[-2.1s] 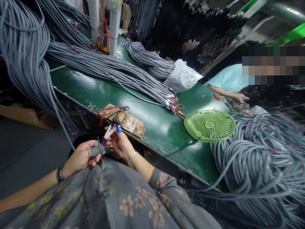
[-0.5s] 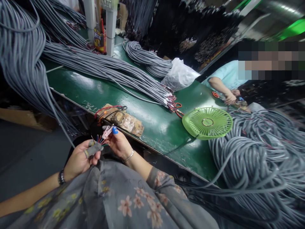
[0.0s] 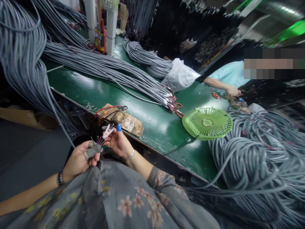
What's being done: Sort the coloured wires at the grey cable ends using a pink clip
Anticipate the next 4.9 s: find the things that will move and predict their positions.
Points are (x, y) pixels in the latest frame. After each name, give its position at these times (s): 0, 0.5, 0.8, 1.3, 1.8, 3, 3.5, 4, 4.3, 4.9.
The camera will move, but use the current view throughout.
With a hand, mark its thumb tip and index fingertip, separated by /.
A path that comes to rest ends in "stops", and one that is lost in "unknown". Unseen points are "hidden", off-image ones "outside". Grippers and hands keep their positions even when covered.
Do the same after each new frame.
left hand: (105, 148)/(98, 151) (104, 146)/(99, 149) (102, 146)/(97, 150) (104, 148)/(97, 153) (105, 157)/(100, 160) (102, 149)/(96, 148) (104, 154)/(98, 155) (99, 148)/(94, 149) (101, 149)/(96, 152) (99, 148)/(93, 150)
right hand: (113, 120)/(104, 131) (111, 126)/(107, 135) (110, 121)/(105, 129) (112, 125)/(106, 135) (95, 149)/(100, 150) (98, 143)/(104, 144) (93, 144)/(101, 144) (98, 139)/(102, 144) (90, 146)/(98, 144) (111, 128)/(111, 136)

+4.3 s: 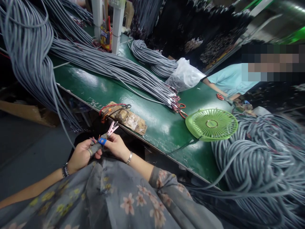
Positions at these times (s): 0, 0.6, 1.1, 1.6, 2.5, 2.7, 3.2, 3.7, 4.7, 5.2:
single grey cable: (64, 127) (65, 124) (70, 121) (70, 123) (69, 125) stops
left hand: (105, 145)/(99, 149) (103, 144)/(97, 146) (110, 142)/(104, 144) (110, 143)/(105, 147) (110, 143)/(104, 146) (110, 143)/(104, 145) (109, 142)/(103, 143) (109, 143)/(103, 146) (107, 142)/(101, 143) (106, 143)/(102, 147)
right hand: (95, 142)/(101, 140) (115, 125)/(114, 133) (114, 119)/(107, 129) (114, 117)/(107, 127) (113, 121)/(108, 126) (114, 119)/(108, 126) (112, 120)/(108, 128) (111, 122)/(109, 127) (114, 124)/(113, 132) (112, 121)/(108, 128)

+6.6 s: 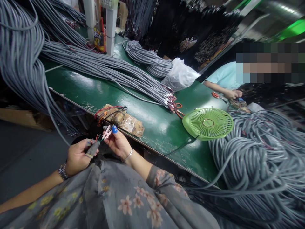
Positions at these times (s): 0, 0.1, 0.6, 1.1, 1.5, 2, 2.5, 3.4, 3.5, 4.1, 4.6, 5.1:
single grey cable: (57, 128) (58, 128) (57, 133) (44, 129) hidden hidden hidden hidden hidden hidden hidden hidden
bunch of grey cables: hidden hidden hidden hidden hidden hidden hidden (110, 87) (115, 89) (117, 90) (114, 99) (115, 102)
left hand: (98, 145)/(97, 146) (97, 146)/(97, 146) (93, 144)/(88, 148) (60, 151)/(62, 147) (69, 112)/(70, 108) (107, 82)/(108, 69) (107, 80)/(103, 67) (106, 91)/(117, 83) (112, 91)/(124, 82) (116, 94)/(123, 85) (112, 101)/(111, 98) (107, 103)/(111, 101)
right hand: (108, 122)/(104, 129) (109, 122)/(104, 129) (115, 123)/(106, 134) (116, 148)/(112, 152) (138, 104)/(138, 108) (138, 105)/(138, 108) (137, 106)/(136, 109) (137, 106)/(137, 108) (137, 106)/(136, 109) (136, 108)/(135, 109) (137, 108)/(137, 111) (137, 107)/(136, 107)

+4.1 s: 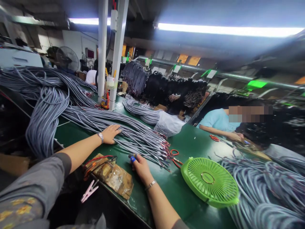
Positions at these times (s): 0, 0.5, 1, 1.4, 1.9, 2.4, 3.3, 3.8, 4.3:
bunch of grey cables: (113, 138) (110, 146) (109, 150) (108, 126) (111, 117) (76, 180) (20, 227) outside outside
left hand: (112, 142)/(120, 134) (107, 149)/(107, 145) (101, 151)/(106, 149) (105, 129)/(103, 129) (108, 120)/(111, 119) outside outside outside outside
right hand: (128, 157)/(128, 159) (128, 158)/(130, 160) (129, 157)/(128, 156) (136, 155)/(138, 143) (132, 158)/(132, 149) unknown

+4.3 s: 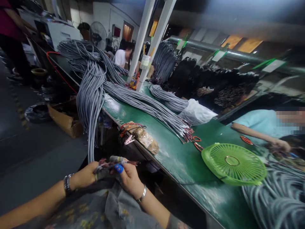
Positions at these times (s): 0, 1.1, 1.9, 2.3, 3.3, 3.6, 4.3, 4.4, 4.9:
bunch of grey cables: (91, 155) (103, 144) (102, 142) (103, 140) (102, 146) (103, 142) stops
left hand: (109, 172)/(111, 172) (122, 154)/(121, 159) (122, 152)/(117, 156) (120, 150)/(116, 157) (119, 163)/(113, 168) (120, 151)/(115, 156) stops
right hand: (117, 165)/(108, 171) (113, 166)/(107, 173) (116, 166)/(111, 172) (113, 176)/(123, 183) (117, 151)/(120, 157) (123, 146)/(125, 154) (119, 147)/(122, 153) stops

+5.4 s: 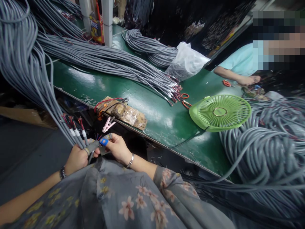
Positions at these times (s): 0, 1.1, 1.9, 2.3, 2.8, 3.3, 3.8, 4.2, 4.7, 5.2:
left hand: (101, 144)/(97, 149) (100, 147)/(95, 158) (100, 148)/(96, 157) (102, 145)/(95, 153) (102, 141)/(99, 145) (105, 141)/(100, 145) (103, 142)/(98, 148) (105, 137)/(100, 144) (105, 137)/(98, 147) (105, 138)/(100, 148)
right hand: (95, 141)/(104, 142) (95, 142)/(100, 141) (97, 142)/(104, 143) (108, 132)/(110, 139) (111, 121)/(105, 130) (109, 115)/(104, 124) (111, 115)/(106, 124) (109, 116)/(104, 122) (111, 114)/(104, 123) (108, 119)/(107, 127)

